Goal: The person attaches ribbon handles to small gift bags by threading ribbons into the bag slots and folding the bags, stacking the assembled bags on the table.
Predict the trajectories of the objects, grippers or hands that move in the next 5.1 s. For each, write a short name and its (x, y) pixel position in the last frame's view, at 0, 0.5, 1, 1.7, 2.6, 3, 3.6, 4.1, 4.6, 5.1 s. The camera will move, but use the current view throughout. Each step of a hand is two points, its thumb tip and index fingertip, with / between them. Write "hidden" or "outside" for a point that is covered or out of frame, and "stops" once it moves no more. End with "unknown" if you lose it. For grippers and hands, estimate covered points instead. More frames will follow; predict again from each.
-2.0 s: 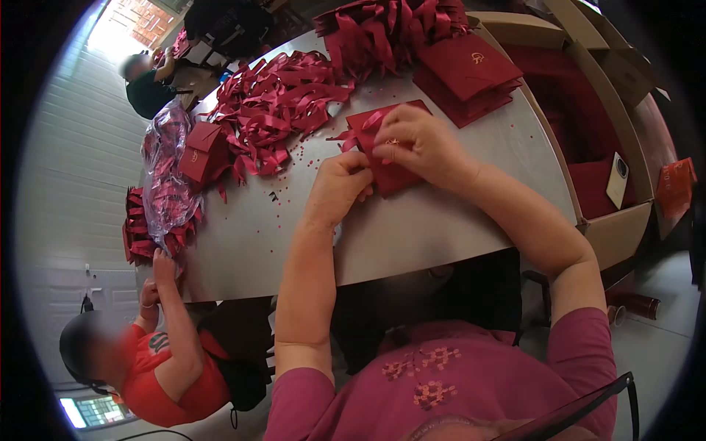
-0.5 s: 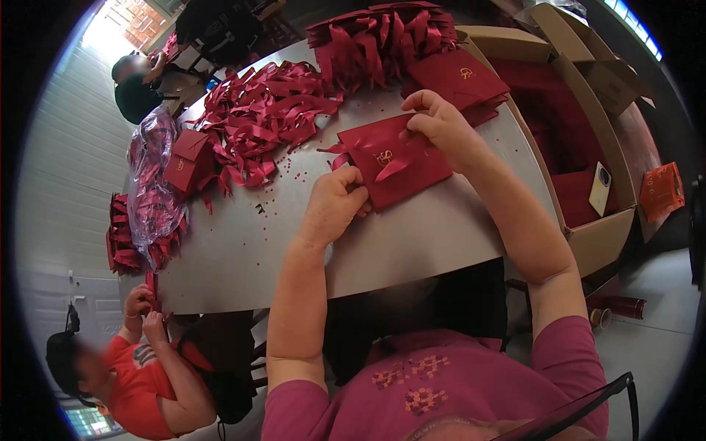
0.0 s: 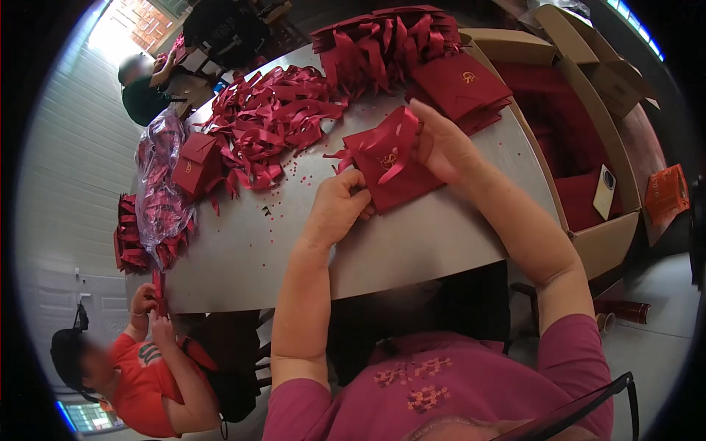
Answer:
red paper gift bag with gold logo: (394, 161) (382, 160) (377, 162) (376, 162) (373, 169) (371, 169) (357, 118) outside (383, 18) (383, 18)
red satin ribbon: (402, 141) (392, 135) (380, 146) (363, 148) (339, 188) (339, 189) (326, 182) (356, 5) (370, 45) hidden
left hand: (371, 193)/(377, 189) (366, 188)/(372, 185) (354, 192)/(358, 193) (332, 176)/(328, 178) (293, 217)/(289, 219) (306, 164)/(304, 151) (321, 127)/(324, 117) (329, 135)/(344, 144) (336, 137)/(347, 149) (335, 141)/(344, 149)
right hand: (409, 110)/(402, 110) (400, 129)/(392, 124) (396, 126)/(395, 128) (391, 130)/(387, 133) (396, 115)/(373, 135) (392, 117)/(370, 139) (378, 156)/(368, 126) outside (421, 54)/(431, 18) (468, 89)/(478, 53)

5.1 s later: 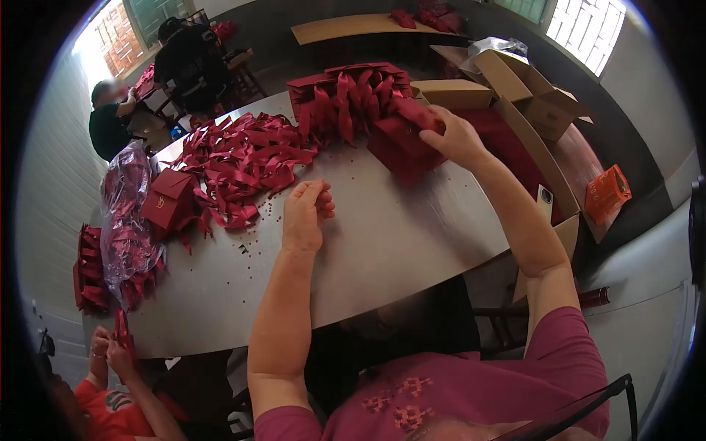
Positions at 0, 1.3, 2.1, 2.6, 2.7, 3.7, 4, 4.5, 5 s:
red paper gift bag with gold logo: (413, 126) (353, 198) (358, 207) (350, 235) (349, 235) (368, 205) (367, 212) (369, 206) (366, 204)
red satin ribbon: hidden hidden hidden (210, 235) (199, 227) (406, 113) (437, 184) stops
left hand: (317, 180)/(324, 188) (334, 202)/(315, 197) (330, 194)/(336, 195) (326, 192)/(326, 184) (324, 192)/(325, 184) (331, 192)/(333, 192) (329, 192)/(332, 193) (338, 190)/(344, 186) (336, 191)/(339, 181)
right hand: (425, 135)/(432, 105) (378, 179)/(378, 156) (359, 168)/(352, 154) (209, 231)/(210, 233) (209, 232)/(210, 234) (406, 108)/(401, 108) (357, 193)/(353, 190) (362, 197)/(360, 192) (358, 187)/(358, 189)

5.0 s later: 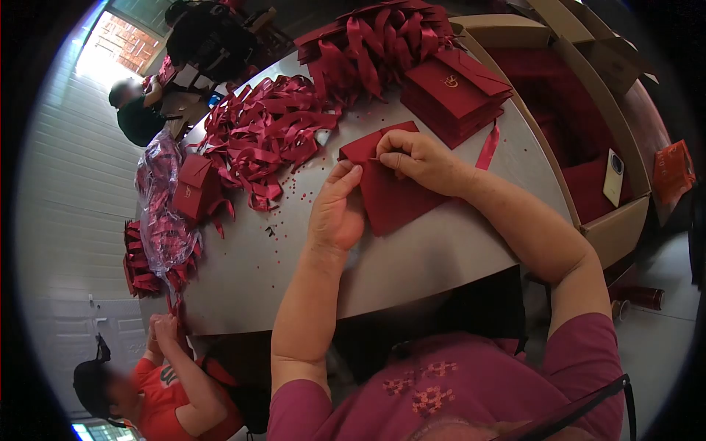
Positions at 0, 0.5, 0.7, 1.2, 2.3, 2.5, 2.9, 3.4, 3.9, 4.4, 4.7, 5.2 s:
red paper gift bag with gold logo: (393, 182) (392, 181) (391, 183) (402, 183) (419, 174) (416, 185) (421, 201) (391, 187) stops
red satin ribbon: (487, 150) (485, 153) (485, 153) (492, 154) (488, 181) (499, 171) (502, 165) (400, 182) (434, 158) (405, 152) (376, 158) (385, 152)
left hand: (354, 168)/(358, 154) (357, 166)/(359, 157) (358, 166)/(360, 157) (362, 166)/(364, 159) (373, 174)/(374, 164) (373, 172)/(375, 160) (378, 185)/(382, 180) (360, 189)/(358, 189) (342, 182)/(339, 184) (346, 172)/(343, 172) (345, 171)/(341, 172) (322, 163)/(318, 165)
right hand: (383, 161)/(383, 162) (384, 165)/(383, 163) (382, 166)/(382, 165) (389, 163)/(390, 165) (385, 172)/(387, 169) (387, 160)/(391, 155) (390, 177)/(395, 173) (414, 188)/(399, 168) (532, 150)/(520, 133) (418, 113)/(418, 112) (398, 190)/(387, 185) (387, 185)/(372, 179)

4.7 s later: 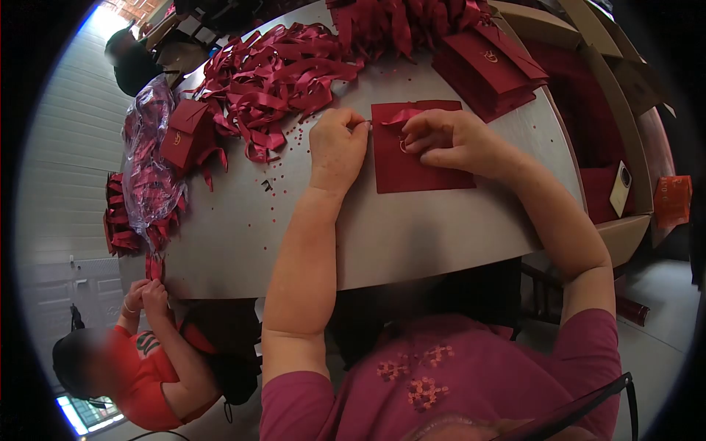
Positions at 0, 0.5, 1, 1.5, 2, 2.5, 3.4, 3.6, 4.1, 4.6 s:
red paper gift bag with gold logo: (421, 147) (421, 147) (437, 149) (439, 144) (441, 158) (437, 153) (424, 148) (424, 149) (426, 145) (422, 133)
red satin ribbon: (404, 116) (416, 110) (429, 104) (438, 101) (428, 104) (431, 103) (428, 109) (429, 108) (433, 112) (428, 110)
left hand: (364, 126)/(359, 126) (339, 114)/(334, 115) (378, 158)/(375, 156) (388, 144)/(383, 138) (399, 167)/(397, 140) (394, 174)/(390, 141) (385, 158)/(380, 151) (392, 168)/(388, 153) (401, 163)/(396, 156) (399, 163)/(398, 156)
right hand: (426, 153)/(415, 146) (413, 147)/(398, 138) (414, 144)/(405, 133) (412, 145)/(409, 139) (418, 144)/(421, 137) (416, 142)/(420, 135) (418, 168)/(420, 162) (415, 170)/(419, 164) (419, 166)/(424, 161) (419, 157)/(424, 151)

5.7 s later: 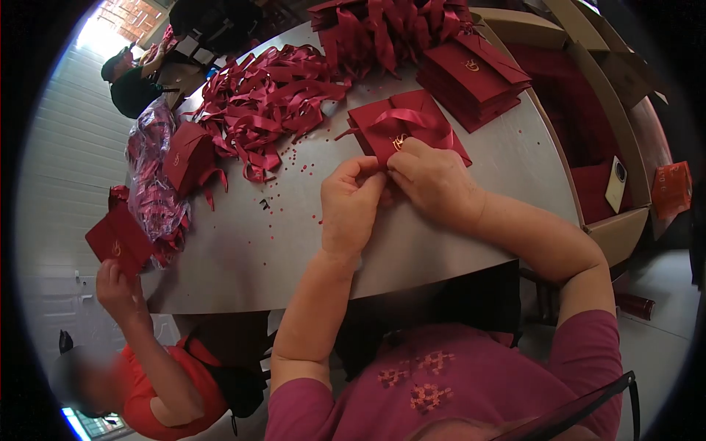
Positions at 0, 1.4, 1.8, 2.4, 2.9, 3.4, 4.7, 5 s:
red paper gift bag with gold logo: (406, 135) (407, 161) (407, 161) (407, 161) (407, 163) (403, 163) (378, 184) (377, 181)
red satin ribbon: (410, 118) (409, 134) (396, 129) (398, 136) (374, 177) (359, 187) hidden (298, 243)
left hand: (382, 173)/(382, 163) (383, 191)/(381, 188) (347, 179)/(344, 178) (355, 178)/(351, 178) (327, 212)/(324, 212) (302, 201)/(294, 181) (336, 164)/(320, 158) (346, 170)/(331, 162)
right hand: (400, 176)/(402, 169) (416, 122)/(410, 113) (416, 129)/(399, 104) (411, 132)/(391, 108) (411, 127)/(386, 138) (408, 116)/(388, 134) (405, 175)/(399, 160) (405, 173)/(395, 158)

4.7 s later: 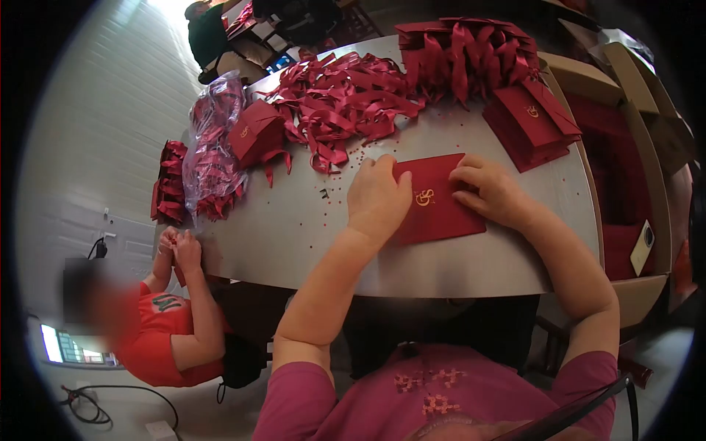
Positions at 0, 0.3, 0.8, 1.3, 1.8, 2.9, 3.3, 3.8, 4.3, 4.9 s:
red paper gift bag with gold logo: (435, 200) (434, 196) (442, 198) (448, 215) (450, 210) (443, 209) (437, 215) (443, 199) (441, 202) (441, 197)
red satin ribbon: hidden (352, 234) (375, 239) (397, 243) (391, 241) (388, 227) (388, 224) (388, 221) (389, 220) hidden
red satin ribbon: hidden hidden hidden (365, 131) (422, 135) (471, 128) (465, 126) (538, 139) (537, 199) (543, 209)
left hand: (401, 173)/(388, 164) (409, 181)/(397, 170) (417, 184)/(399, 159) (423, 200)/(409, 176) (419, 197)/(404, 184) (413, 189)/(413, 179) (411, 185)/(416, 172) (408, 179)/(412, 168) (404, 165)/(409, 165) (407, 167)/(413, 160)
right hand: (459, 197)/(457, 182) (459, 195)/(454, 180) (418, 142)/(414, 133) (373, 123)/(371, 118) (453, 134)/(449, 122) (390, 141)/(387, 135) (385, 128)/(384, 121) (542, 50)/(530, 43) (433, 171)/(430, 167) (431, 173)/(432, 173)

